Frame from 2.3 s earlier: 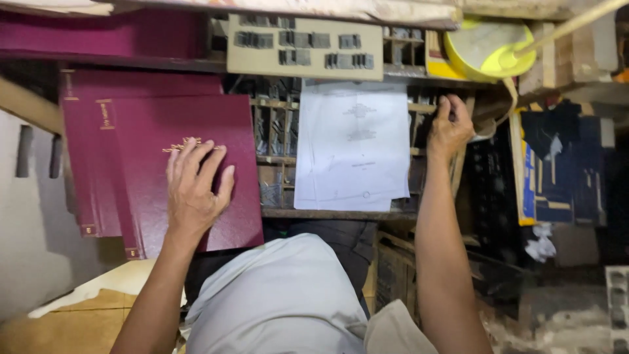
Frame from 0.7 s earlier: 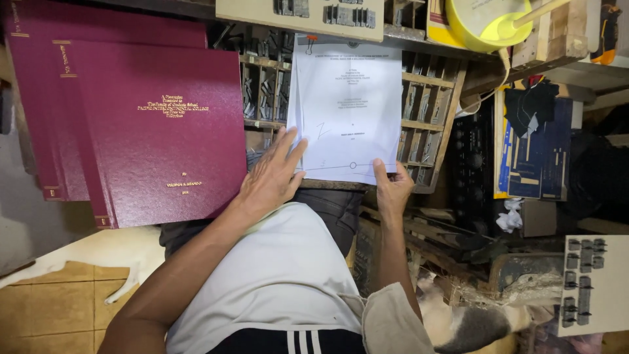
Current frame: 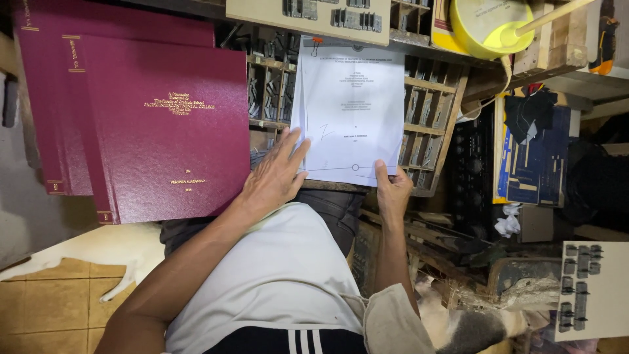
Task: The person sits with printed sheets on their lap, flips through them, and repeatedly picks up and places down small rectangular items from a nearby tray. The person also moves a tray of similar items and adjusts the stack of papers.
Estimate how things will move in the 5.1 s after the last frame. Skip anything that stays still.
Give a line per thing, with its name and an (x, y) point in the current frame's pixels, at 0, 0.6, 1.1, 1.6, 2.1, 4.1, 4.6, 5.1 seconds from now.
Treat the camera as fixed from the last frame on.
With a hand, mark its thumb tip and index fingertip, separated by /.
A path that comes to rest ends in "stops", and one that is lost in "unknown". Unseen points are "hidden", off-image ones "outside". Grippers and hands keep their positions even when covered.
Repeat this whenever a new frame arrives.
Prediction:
left hand: (306, 173)/(309, 143) (302, 175)/(307, 143) (303, 172)/(308, 142) (305, 173)/(308, 142) (304, 172)/(308, 142) (306, 127)/(322, 99) (339, 188)/(354, 150) (343, 190)/(347, 156)
right hand: (377, 159)/(375, 171) (380, 164)/(379, 176) (378, 158)/(375, 174) (380, 158)/(376, 171) (381, 160)/(378, 172) (378, 182)/(371, 188) (358, 165)/(356, 154) (352, 171)/(348, 180)

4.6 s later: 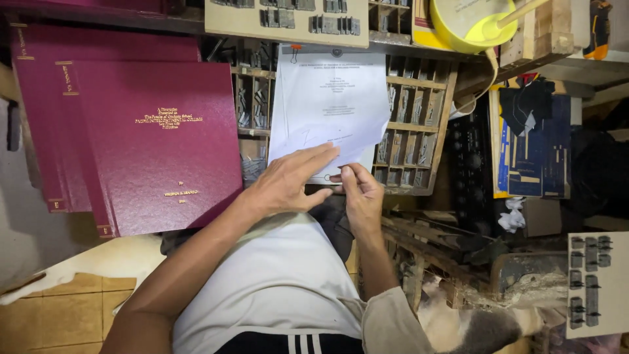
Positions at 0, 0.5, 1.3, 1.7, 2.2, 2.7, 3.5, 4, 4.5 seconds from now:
left hand: (326, 191)/(339, 152) (330, 192)/(333, 158) (293, 144)/(304, 124) (290, 139)/(299, 124) (288, 137)/(297, 122) (282, 111)/(297, 94) (292, 101)/(310, 90) (305, 144)/(325, 127) (282, 101)/(295, 86)
right hand: (344, 166)/(343, 156) (340, 173)/(338, 182) (347, 172)/(345, 182) stops

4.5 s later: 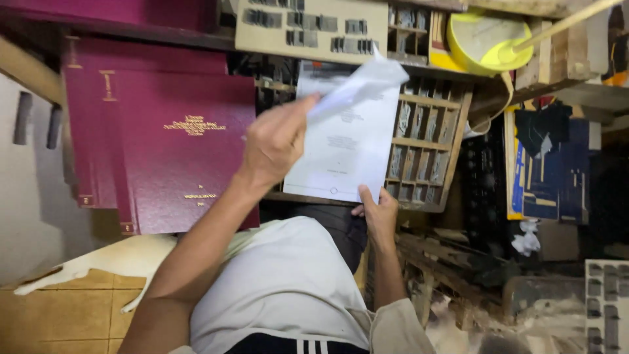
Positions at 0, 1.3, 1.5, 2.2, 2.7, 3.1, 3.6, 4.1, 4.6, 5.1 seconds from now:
small metal type piece: hidden hidden hidden hidden (331, 84) (363, 154) (358, 165) (364, 166) (363, 168) (384, 160)
left hand: (307, 114)/(320, 102) (328, 58)/(330, 45) (331, 59)/(331, 48) (328, 56)/(326, 48) (331, 99)/(327, 85) (360, 160)/(358, 143) (349, 165)/(347, 162) (314, 49)/(345, 20) (319, 52)/(350, 25) (316, 60)/(346, 37)
right hand: (362, 187)/(362, 195) (379, 197)/(379, 191) (378, 198)/(378, 192) (378, 196)/(375, 196) (393, 197)/(401, 190) (372, 167)/(369, 152) (363, 168)/(365, 159) (371, 169)/(377, 161) (372, 172)/(378, 164) (391, 167)/(401, 161)

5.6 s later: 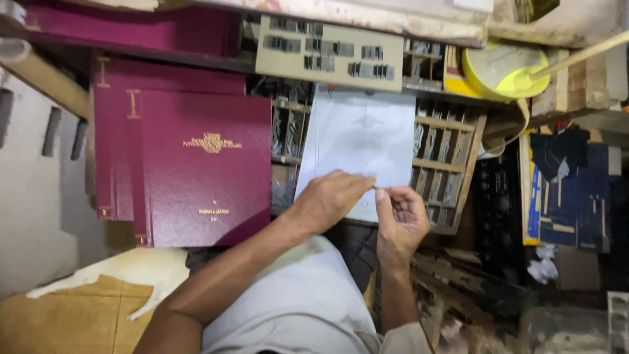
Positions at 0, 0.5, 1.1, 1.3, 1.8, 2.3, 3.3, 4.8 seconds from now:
small metal type piece: (377, 188) (371, 191) (356, 218) (356, 217) hidden hidden (405, 82) (388, 86)
left hand: (365, 186)/(378, 180) (358, 193)/(372, 185) (345, 214)/(337, 221) (345, 216)/(337, 221) (342, 207)/(340, 211) (335, 187)/(338, 179) (351, 120)/(347, 79) (352, 123)/(347, 72)
right hand: (380, 191)/(393, 185) (374, 196)/(382, 187) (357, 222)/(364, 215) (358, 220)/(365, 215) (376, 210)/(378, 204) (350, 184)/(350, 180) (413, 82)/(420, 73) (395, 88)/(402, 76)

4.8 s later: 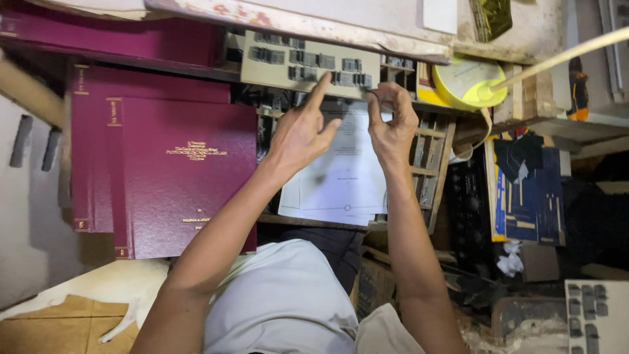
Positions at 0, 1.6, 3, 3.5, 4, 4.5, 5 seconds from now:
stack of white printed sheets: (335, 162) (332, 155) (329, 157) (335, 156) (337, 156) (329, 151) (331, 152)
left hand: (334, 127)/(329, 80) (293, 139)/(307, 135) (285, 153)/(303, 145) (290, 159)/(310, 152) (328, 212)/(323, 186) (285, 142)/(293, 138) (287, 144)/(294, 140)
right hand: (373, 95)/(379, 84) (365, 209)/(367, 223) (361, 213)/(367, 208) (368, 210)/(367, 211) (375, 192)/(365, 186) (356, 209)/(368, 213) (365, 208)/(363, 208)

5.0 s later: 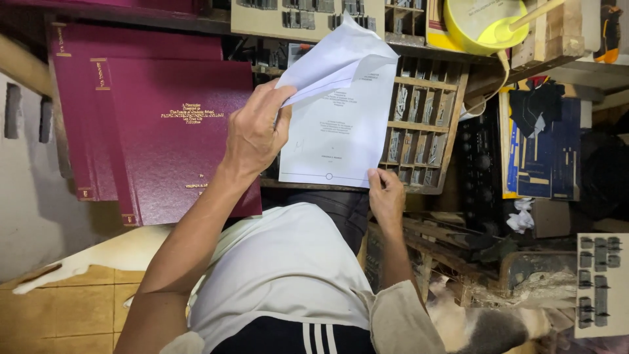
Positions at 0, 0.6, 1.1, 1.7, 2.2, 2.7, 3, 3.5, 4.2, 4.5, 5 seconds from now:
stack of white printed sheets: (334, 110) (339, 111) (344, 112) (339, 106) (340, 107) (343, 113) (341, 110) (351, 117) (352, 132) (346, 141) (343, 121)
left hand: (286, 101)/(293, 95) (289, 110)/(298, 105) (302, 137)/(308, 132) (290, 104)/(297, 99) (289, 102)/(294, 98) (294, 98)/(293, 103) (292, 94)/(287, 103) (292, 104)/(292, 108) (338, 168)/(312, 169) (304, 136)/(309, 136) (278, 121)/(273, 122)
right hand: (372, 171)/(370, 171) (380, 169)/(382, 165) (374, 138)/(358, 129) (371, 163)/(377, 168) (374, 165)/(373, 169) (378, 167)/(382, 168) (381, 170)/(384, 173) (392, 181)/(394, 185) (381, 180)/(381, 180) stops

